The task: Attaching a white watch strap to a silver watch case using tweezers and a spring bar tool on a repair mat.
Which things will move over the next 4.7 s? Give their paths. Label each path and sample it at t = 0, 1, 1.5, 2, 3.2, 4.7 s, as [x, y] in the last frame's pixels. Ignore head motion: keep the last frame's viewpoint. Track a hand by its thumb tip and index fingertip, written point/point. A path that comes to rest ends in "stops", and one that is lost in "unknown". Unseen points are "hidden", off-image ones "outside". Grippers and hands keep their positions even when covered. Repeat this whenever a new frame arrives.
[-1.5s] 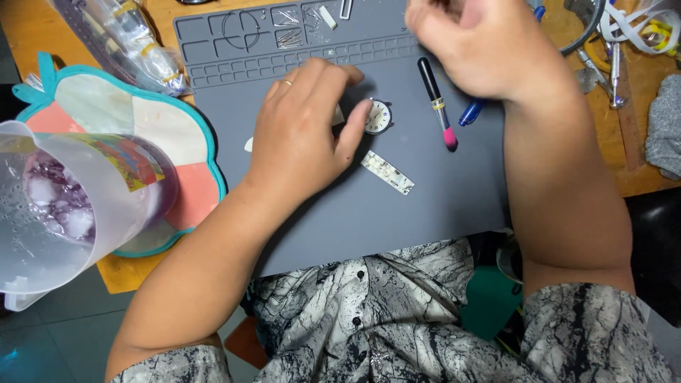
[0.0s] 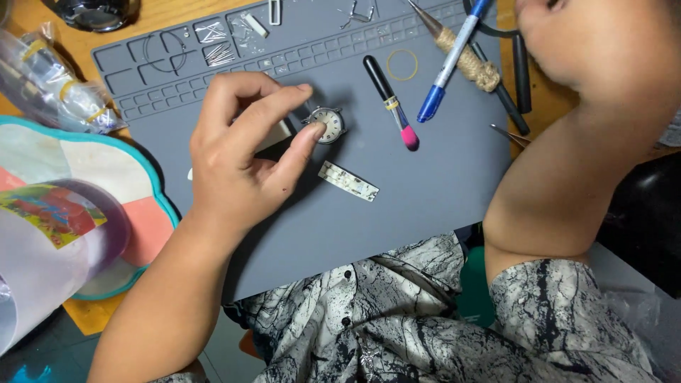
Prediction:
silver watch case: [328, 124] [328, 124] [328, 124] [328, 124] [319, 125] [288, 110]
metal tweezers: [513, 136] [551, 97] [355, 38] [390, 50] [390, 39] [399, 49]
tiny metal spring bar: hidden hidden [298, 114] [296, 97] [326, 85] [333, 100]
left hand: [316, 122]/[303, 89] [310, 149]/[305, 116] [307, 130]/[292, 99] [305, 113]/[292, 87] [328, 150]/[313, 100] [291, 117]/[295, 119]
right hand: outside/[563, 40] [549, 137]/[558, 106] [339, 70]/[331, 46] [346, 74]/[355, 53] [356, 54]/[361, 40] [361, 66]/[365, 48]

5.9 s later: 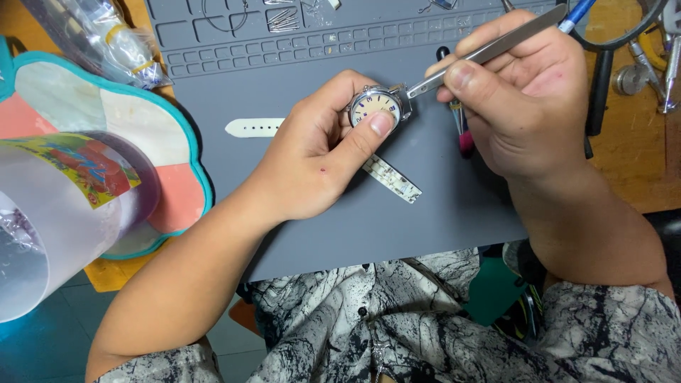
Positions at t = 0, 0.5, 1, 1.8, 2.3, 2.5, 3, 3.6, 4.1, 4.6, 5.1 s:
silver watch case: [376, 110] [376, 108] [376, 111] [375, 111] [377, 111] [377, 110] [375, 110] [376, 111] [372, 109] [375, 128] hidden
white textured watch strap: [393, 180] [393, 180] [393, 180] [393, 180] [393, 180] [393, 180] [393, 180] [393, 180] [393, 180] [393, 180] [413, 178]
metal tweezers: [487, 51] [487, 50] [489, 52] [485, 53] [487, 52] [487, 52] [485, 51] [483, 52] [500, 44] [472, 60] [496, 45]
tiny metal spring bar: [409, 100] [410, 100] [411, 105] [407, 105] [411, 104] [410, 104] [409, 103] [407, 103] [430, 88] [420, 104] [429, 93]
left hand: [385, 119]/[383, 120] [385, 119]/[383, 120] [386, 119]/[385, 122] [383, 120]/[383, 122] [388, 119]/[385, 120] [387, 119]/[385, 120] [386, 120]/[384, 121] [386, 120]/[384, 121] [383, 120]/[378, 118] [386, 144]/[364, 104] [401, 193]/[392, 185]
right hand: [451, 66]/[457, 50] [449, 67]/[457, 49] [452, 67]/[458, 52] [447, 68]/[453, 52] [451, 66]/[458, 50] [451, 66]/[458, 50] [450, 64]/[455, 51] [448, 68]/[453, 52] [475, 50]/[480, 39] [445, 71]/[462, 56] [462, 57]/[474, 45]

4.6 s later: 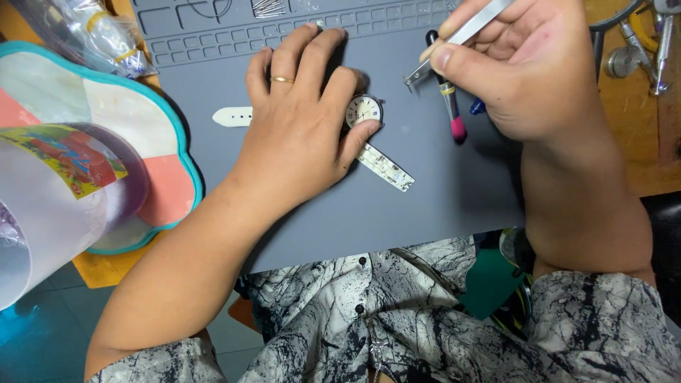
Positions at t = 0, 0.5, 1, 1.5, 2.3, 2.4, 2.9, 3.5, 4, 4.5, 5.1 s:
white textured watch strap: [386, 168] [405, 164] [384, 123] [353, 136] [349, 144] [350, 146] [338, 174] [338, 170] [335, 172] [352, 106] [399, 112]
metal tweezers: [460, 38] [482, 21] [582, 44] [501, 97] [490, 113] [487, 125] [486, 132] [549, 91] [493, 101] [446, 110] [446, 110]
tiny metal spring bar: [409, 86] [416, 74] [455, 71] hidden hidden hidden hidden hidden hidden hidden hidden
left hand: [375, 128]/[351, 87] [391, 176]/[381, 168] [374, 110]/[399, 95] [368, 112]/[382, 128] [367, 120]/[373, 140] [366, 124]/[374, 146] [385, 114]/[366, 152] [366, 88]/[403, 127] [358, 98]/[404, 128] [379, 114]/[398, 101] [372, 103]/[379, 90]
right hand: [433, 51]/[449, 35] [448, 35]/[460, 22] [526, 49]/[564, 24] [451, 108]/[489, 89] [439, 121]/[471, 107] [432, 127]/[469, 118] [420, 128]/[446, 123] [487, 106]/[537, 76] [449, 91]/[411, 52] [411, 100]/[397, 58] [393, 118]/[385, 103]

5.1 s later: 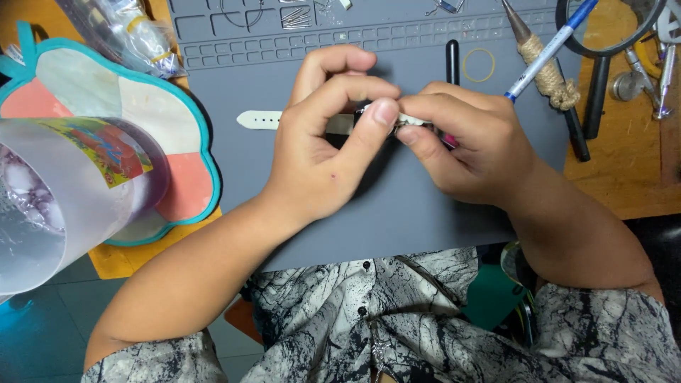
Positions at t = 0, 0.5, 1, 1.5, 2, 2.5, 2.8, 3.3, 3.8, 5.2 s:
silver watch case: [364, 112] [364, 112] [364, 112] [378, 118] [385, 107] [386, 114] stops
white textured watch strap: [411, 120] [424, 115] [431, 112] [452, 93] [440, 120] stops
left hand: [387, 111]/[394, 99] [390, 105]/[394, 107] [383, 106]/[397, 98] [381, 144]/[375, 92] [399, 138]/[392, 78] [399, 147]/[398, 88] [402, 150]/[401, 91] [400, 150]/[402, 88] [404, 149]/[403, 89] [400, 148]/[406, 95]
right hand: [404, 126]/[398, 112] [415, 129]/[414, 69] [405, 123]/[413, 89] [431, 109]/[440, 66] [427, 144]/[424, 95] [426, 144]/[438, 98] [423, 147]/[433, 103] stops

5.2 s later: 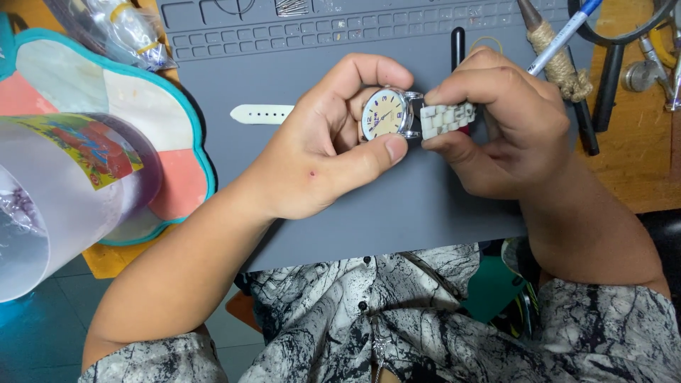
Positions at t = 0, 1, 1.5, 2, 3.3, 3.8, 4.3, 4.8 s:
silver watch case: [387, 114] [388, 116] [385, 117] [390, 124] [370, 111] [340, 83] [320, 66] [355, 102]
white textured watch strap: [447, 119] [443, 115] [443, 114] [446, 111] [451, 122] [425, 92] [412, 61] [431, 108]
left hand: [401, 145]/[408, 88] [408, 147]/[406, 89] [408, 149]/[413, 96] [392, 130]/[413, 95] [398, 125]/[394, 119] [376, 88]/[367, 91] [362, 63]/[352, 68] [388, 105]/[377, 105]
right hand: [430, 140]/[436, 96] [426, 137]/[431, 93] [424, 135]/[431, 93] [422, 133]/[430, 89] [418, 112]/[414, 109] [585, 1]/[628, 52] [497, 67]/[497, 69] [653, 54]/[659, 60]

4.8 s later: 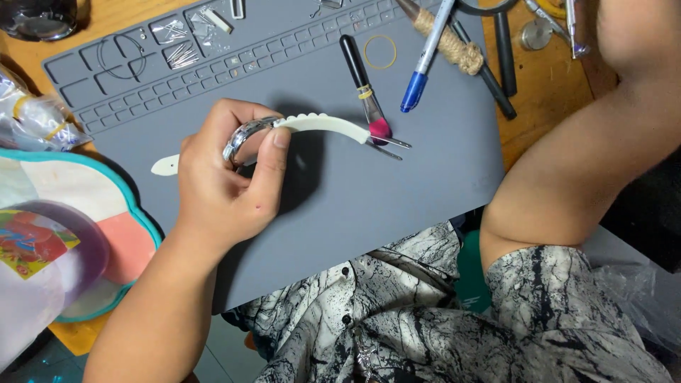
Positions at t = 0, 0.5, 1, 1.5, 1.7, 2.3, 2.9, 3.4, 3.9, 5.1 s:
silver watch case: [250, 136] [256, 144] [256, 139] [253, 135] [248, 131] [248, 136] [234, 131] [234, 130] [237, 130] [239, 139]
white textured watch strap: [325, 123] [336, 133] [341, 119] [332, 124] [325, 120] [298, 126] [287, 118] [285, 123] [285, 123] [316, 131]
dark pen-shaped spring bar tool: [490, 81] [500, 57] [447, 112] [438, 66] [384, 96] [373, 149] [362, 145] [374, 143] [373, 147] [366, 105]
left hand: [282, 131]/[274, 133] [292, 138]/[284, 139] [290, 130]/[287, 135] [282, 129]/[288, 134] [275, 127]/[281, 132] [275, 128]/[279, 136] [260, 123]/[271, 130] [262, 122]/[271, 133] [263, 122]/[271, 132] [265, 131]/[271, 137]
right hand: [529, 20]/[535, 24] [513, 79]/[511, 45] [465, 121]/[458, 82] [442, 98]/[421, 54] [430, 124]/[390, 97] [353, 170]/[340, 138] [372, 174]/[328, 142] [342, 159]/[332, 129] [341, 167]/[328, 130] [377, 147]/[360, 86]

